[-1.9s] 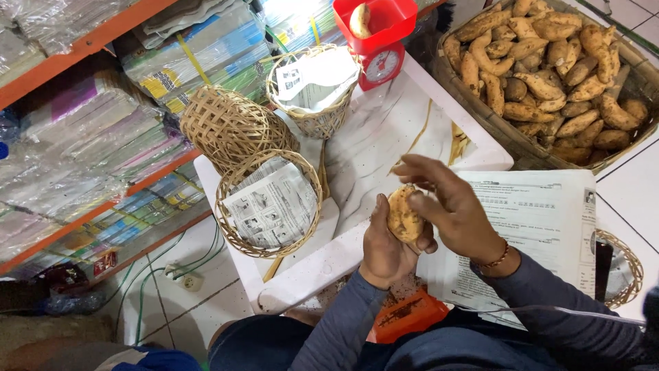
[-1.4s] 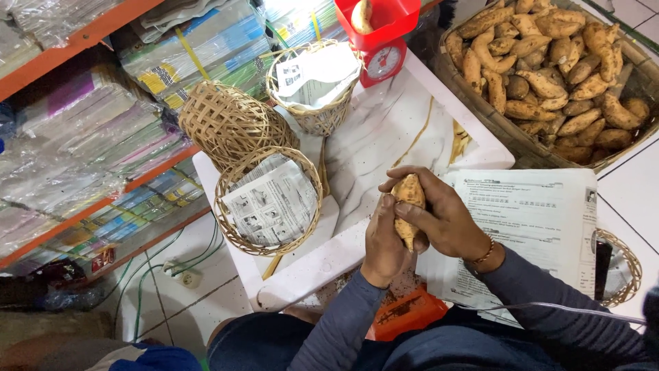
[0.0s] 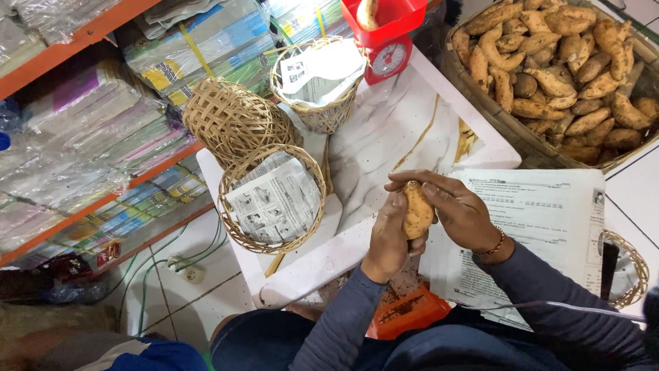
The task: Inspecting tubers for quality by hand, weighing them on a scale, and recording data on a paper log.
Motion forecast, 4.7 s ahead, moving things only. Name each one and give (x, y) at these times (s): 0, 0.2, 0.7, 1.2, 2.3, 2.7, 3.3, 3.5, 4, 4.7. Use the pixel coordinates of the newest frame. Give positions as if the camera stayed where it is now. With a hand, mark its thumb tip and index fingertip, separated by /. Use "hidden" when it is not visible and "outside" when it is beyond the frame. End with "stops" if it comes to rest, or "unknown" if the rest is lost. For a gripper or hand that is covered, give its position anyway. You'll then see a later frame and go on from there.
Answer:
small plump sweet potato: (416, 210) (412, 208) (421, 206) (392, 198) (410, 209) (411, 212) (412, 210) (412, 212) (414, 216) (403, 208)
left hand: (401, 197)/(424, 191) (390, 195)/(420, 201) (418, 212)/(415, 186) (376, 199)/(389, 168) (407, 200)/(425, 195) (428, 217)/(407, 193) (428, 222)/(405, 193) (435, 224)/(402, 176) (434, 230)/(407, 195) (386, 202)/(411, 188)
right hand: (425, 184)/(391, 172) (419, 210)/(394, 177) (440, 175)/(418, 179) (420, 203)/(419, 187) (410, 173)/(389, 191) (404, 194)/(389, 194) (416, 184)/(398, 188) (429, 179)/(396, 189) (419, 189)/(393, 208) (398, 226)/(390, 179)

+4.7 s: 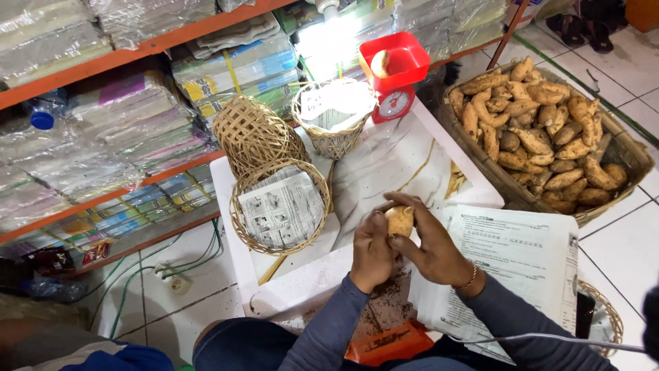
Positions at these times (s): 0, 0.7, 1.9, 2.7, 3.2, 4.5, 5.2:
small plump sweet potato: (398, 222) (397, 212) (397, 44) (402, 59) (407, 61) stops
left hand: (384, 213)/(407, 206) (384, 213)/(388, 201) (395, 277)/(393, 257) (394, 274)/(390, 255) (383, 263)/(381, 253) (396, 262)/(386, 252) (385, 262)/(382, 250)
right hand: (393, 236)/(390, 195) (396, 219)/(383, 197) (387, 46)/(408, 35) (397, 55)/(417, 40) (507, 65)/(515, 75) (528, 200)/(546, 202) (561, 163)/(581, 137)

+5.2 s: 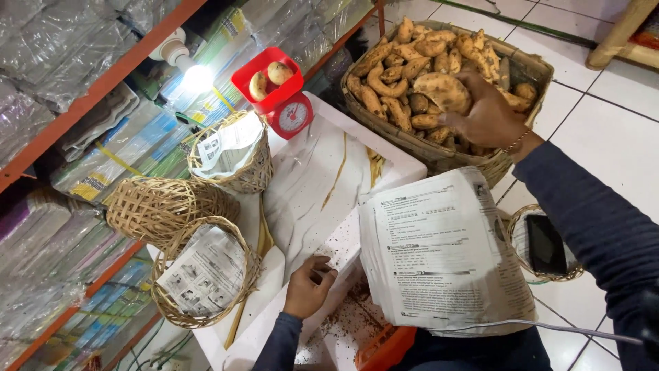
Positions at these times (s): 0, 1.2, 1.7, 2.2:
long curved sweet potato with dirt patches: (443, 92) (282, 200) (275, 212) (273, 217)
left hand: (333, 272)/(329, 260) (291, 234)/(278, 201) (285, 229)/(286, 210) (285, 236)/(293, 209)
right hand: (438, 118)/(447, 86) (282, 220)/(254, 187) (273, 171)/(266, 193) (260, 179)/(255, 203)

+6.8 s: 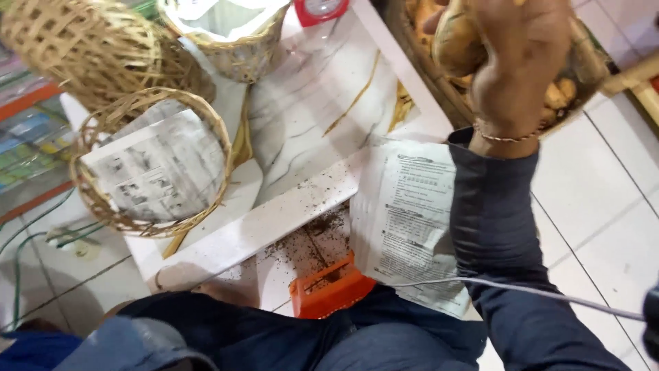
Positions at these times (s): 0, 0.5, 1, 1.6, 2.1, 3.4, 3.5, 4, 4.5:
long curved sweet potato with dirt patches: (458, 36) (448, 34) (360, 156) (322, 142) (315, 141) (330, 118) (331, 118) (323, 112) (325, 114)
right hand: outside/(447, 26) (418, 51)/(435, 20) (373, 191)/(365, 130) (330, 174)/(313, 125) (326, 120)/(313, 111) (336, 126)/(309, 68) (340, 130)/(308, 74) (339, 121)/(309, 86) (344, 109)/(312, 99)

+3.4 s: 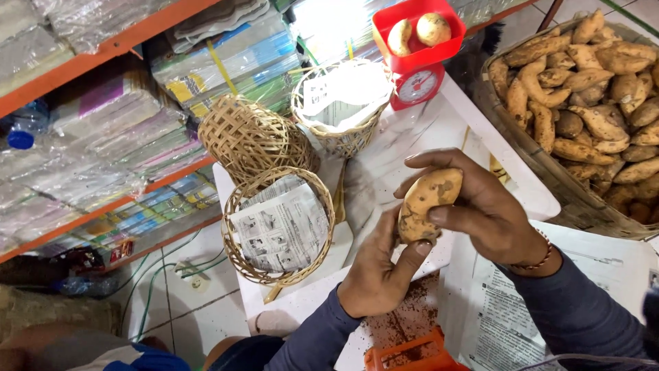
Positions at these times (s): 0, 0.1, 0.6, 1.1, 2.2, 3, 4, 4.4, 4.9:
long curved sweet potato with dirt patches: (427, 204) (427, 204) (420, 197) (421, 198) (423, 210) (416, 195) (406, 201) (404, 206) (406, 209)
left hand: (424, 242)/(422, 204) (423, 242)/(419, 207) (415, 232)/(410, 196) (416, 231)/(409, 190) (419, 238)/(423, 217) (410, 231)/(415, 206) (399, 230)/(405, 201) (400, 232)/(408, 201) (399, 230)/(407, 189)
right hand: (433, 212)/(410, 163) (437, 216)/(408, 167) (435, 206)/(408, 176) (439, 196)/(409, 185) (435, 174)/(413, 177) (426, 223)/(411, 162) (414, 212)/(395, 170) (410, 217)/(390, 179) (409, 221)/(393, 189)

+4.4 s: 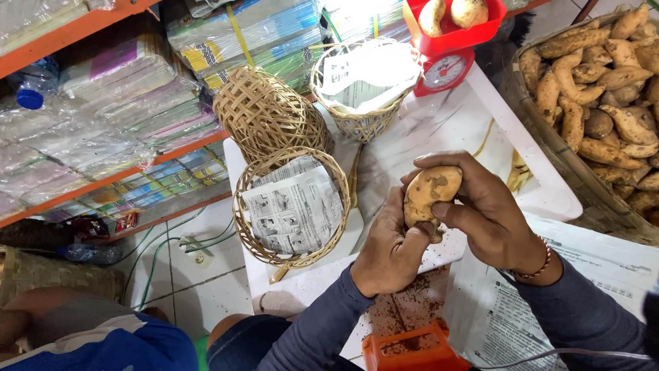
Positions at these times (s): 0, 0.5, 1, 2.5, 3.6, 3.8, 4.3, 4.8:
long curved sweet potato with dirt patches: (430, 196) (432, 199) (432, 201) (435, 194) (438, 184) (437, 191) stops
left hand: (423, 223)/(433, 191) (423, 220)/(433, 179) (430, 218)/(437, 186) (418, 205)/(429, 196) (432, 212)/(430, 182) (439, 217)/(434, 191) (450, 222)/(429, 190) (433, 219)/(440, 185)
right hand: (437, 208)/(418, 166) (436, 211)/(421, 177) (439, 208)/(417, 183) (448, 196)/(429, 170) (434, 197)/(437, 145) (461, 168)/(441, 161) (464, 160)/(447, 165) (463, 168)/(447, 164)

